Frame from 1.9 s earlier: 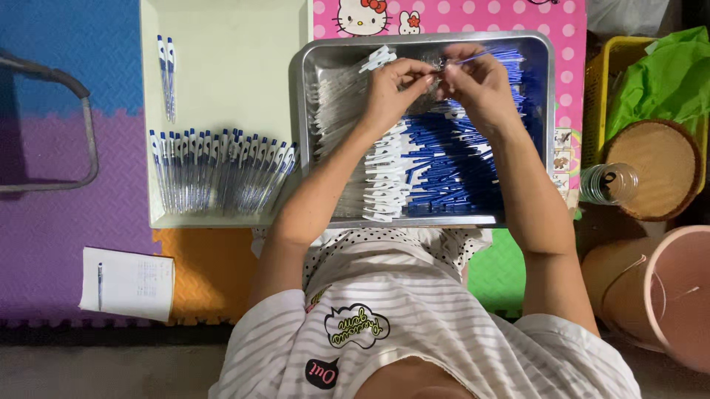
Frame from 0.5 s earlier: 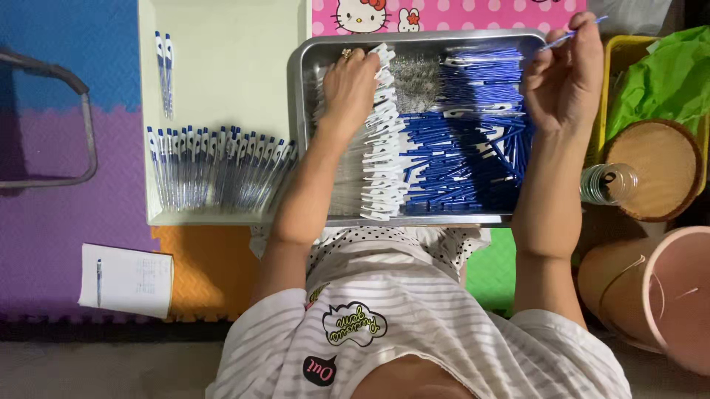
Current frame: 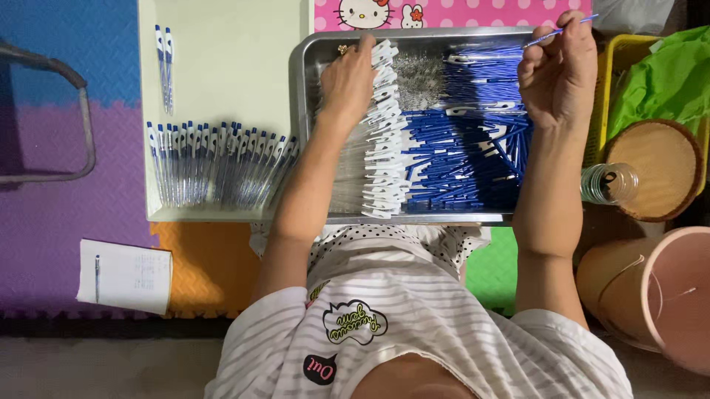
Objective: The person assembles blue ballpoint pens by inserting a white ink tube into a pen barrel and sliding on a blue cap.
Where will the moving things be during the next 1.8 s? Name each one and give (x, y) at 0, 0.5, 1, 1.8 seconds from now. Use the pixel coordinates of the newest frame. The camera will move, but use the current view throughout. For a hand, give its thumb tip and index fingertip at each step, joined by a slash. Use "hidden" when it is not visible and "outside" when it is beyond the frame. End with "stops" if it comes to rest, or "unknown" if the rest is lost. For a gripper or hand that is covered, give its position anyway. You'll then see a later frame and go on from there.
thin blue ink refill: (560, 31) (458, 81) (540, 31) (524, 41)
left hand: (374, 74)/(369, 43) (376, 67)/(373, 51) (354, 77)/(372, 52) (443, 99)/(451, 52)
right hand: (573, 26)/(562, 20) (457, 74)/(454, 78) (546, 25)/(536, 23) (524, 37)/(517, 33)

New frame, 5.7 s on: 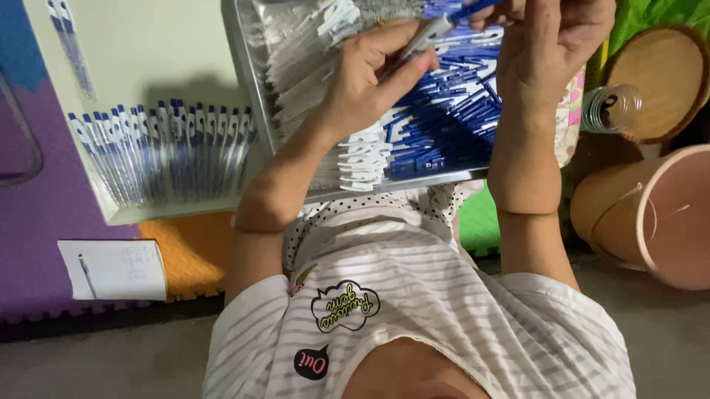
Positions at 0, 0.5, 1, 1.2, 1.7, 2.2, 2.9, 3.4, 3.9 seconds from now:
clear pen barrel with white clip: (413, 50) (427, 57) (431, 60) (432, 63) (448, 76) (449, 81) (431, 36) (438, 55) (424, 34)
blue pen plunger cap: (475, 8) (489, 12) (474, 22) (469, 26) (491, 25) (488, 41) (485, 29) (484, 21) outside
left hand: (430, 54)/(433, 70) (436, 72)/(456, 41) (437, 75)/(460, 54) (441, 84)/(456, 61) (452, 108)/(477, 91) (450, 117)/(466, 105) (434, 61)/(446, 43) (450, 68)/(455, 71) (434, 57)/(447, 50)

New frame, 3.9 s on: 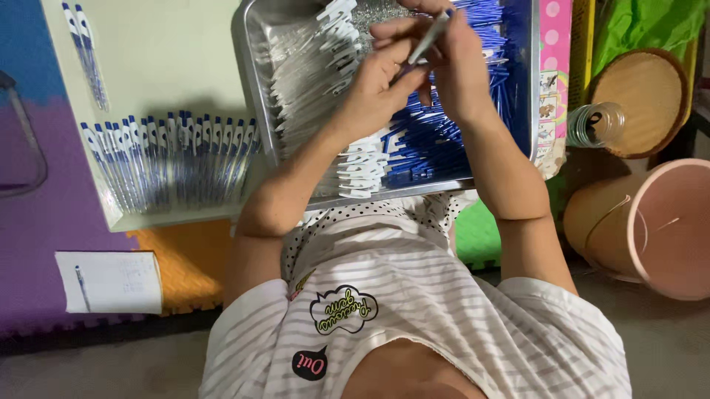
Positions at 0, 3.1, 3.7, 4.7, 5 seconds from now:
clear pen barrel with white clip: (417, 54) (98, 58) stops
left hand: (426, 74)/(438, 67) (383, 14)/(388, 10) (384, 39)/(393, 20) (401, 14)/(402, 13) (395, 17)/(396, 3)

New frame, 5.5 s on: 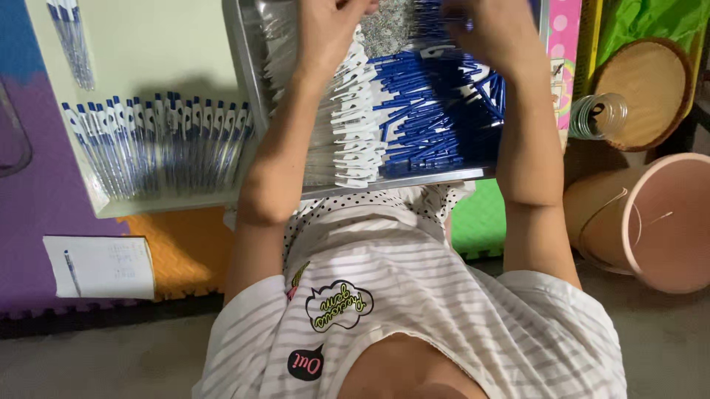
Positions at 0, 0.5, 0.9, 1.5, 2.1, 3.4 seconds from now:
short blue pen plunger: outside outside outside hidden hidden (480, 2)
thin blue ink refill: hidden hidden (555, 8) (528, 6) outside hidden
tiny metal spring: hidden hidden outside (439, 42) (426, 16) hidden
right hand: (447, 34)/(443, 28) (446, 27)/(446, 23) outside (497, 19)/(484, 11) (434, 17)/(437, 8) outside

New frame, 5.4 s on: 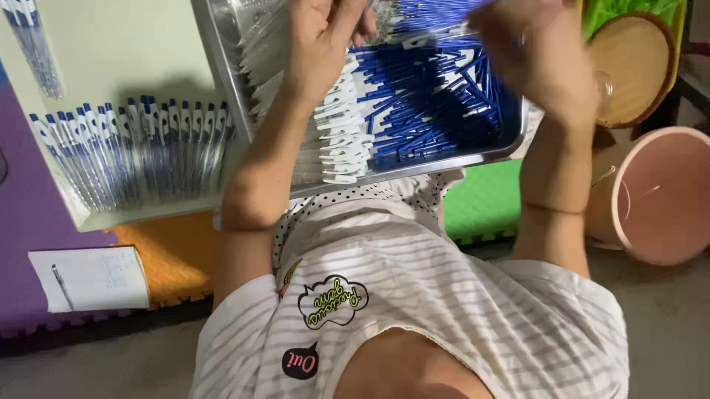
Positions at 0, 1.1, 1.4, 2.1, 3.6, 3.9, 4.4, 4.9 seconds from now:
clear pen barrel with white clip: hidden outside outside outside (403, 42) (406, 45) (410, 42) (417, 47)
blue pen plunger cap: hidden (453, 84) (443, 68) (413, 11) outside outside outside outside
left hand: outside outside (376, 7)/outside (382, 2)/outside (424, 52)/(430, 45) (422, 58)/(436, 41) (421, 57)/(436, 49) (422, 65)/(439, 46)
right hand: (478, 49)/(461, 47) (458, 103)/(446, 85) (434, 92)/(432, 82) (419, 19)/outside outside outside outside (452, 2)/outside

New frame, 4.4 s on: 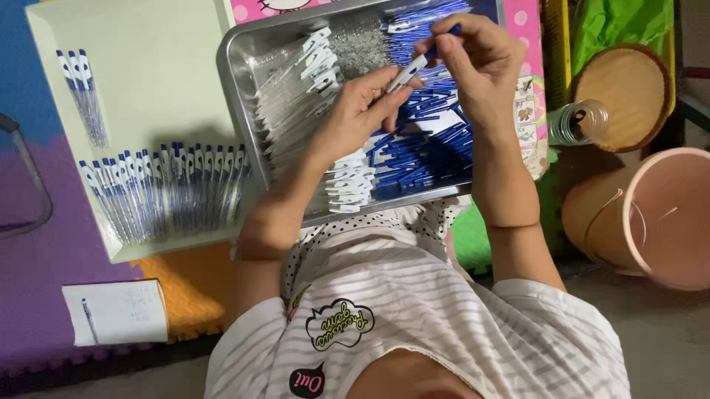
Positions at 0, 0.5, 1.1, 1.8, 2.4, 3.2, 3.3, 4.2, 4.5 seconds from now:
clear pen barrel with white clip: (397, 84) (403, 88) (409, 91) (406, 87) (411, 93) (406, 76) (409, 84) (399, 66) (386, 67)
blue pen plunger cap: (443, 41) (439, 47) (436, 49) (435, 49) (446, 65) (438, 42) (445, 50) (423, 22) (407, 11)
left hand: (408, 96)/(422, 89) (410, 103)/(424, 87) (414, 116)/(430, 107) (402, 100)/(414, 84) (409, 102)/(417, 83) (411, 91)/(422, 89) (415, 95)/(427, 93) (411, 95)/(425, 80) (374, 61)/(414, 75)
right hand: (439, 40)/(434, 33) (428, 51)/(425, 41) (453, 74)/(441, 34) (392, 91)/(439, 18) (442, 47)/(383, 59) (436, 50)/(385, 41) (459, 31)/(383, 56) (461, 35)/(382, 22) (484, 18)/(399, 12)

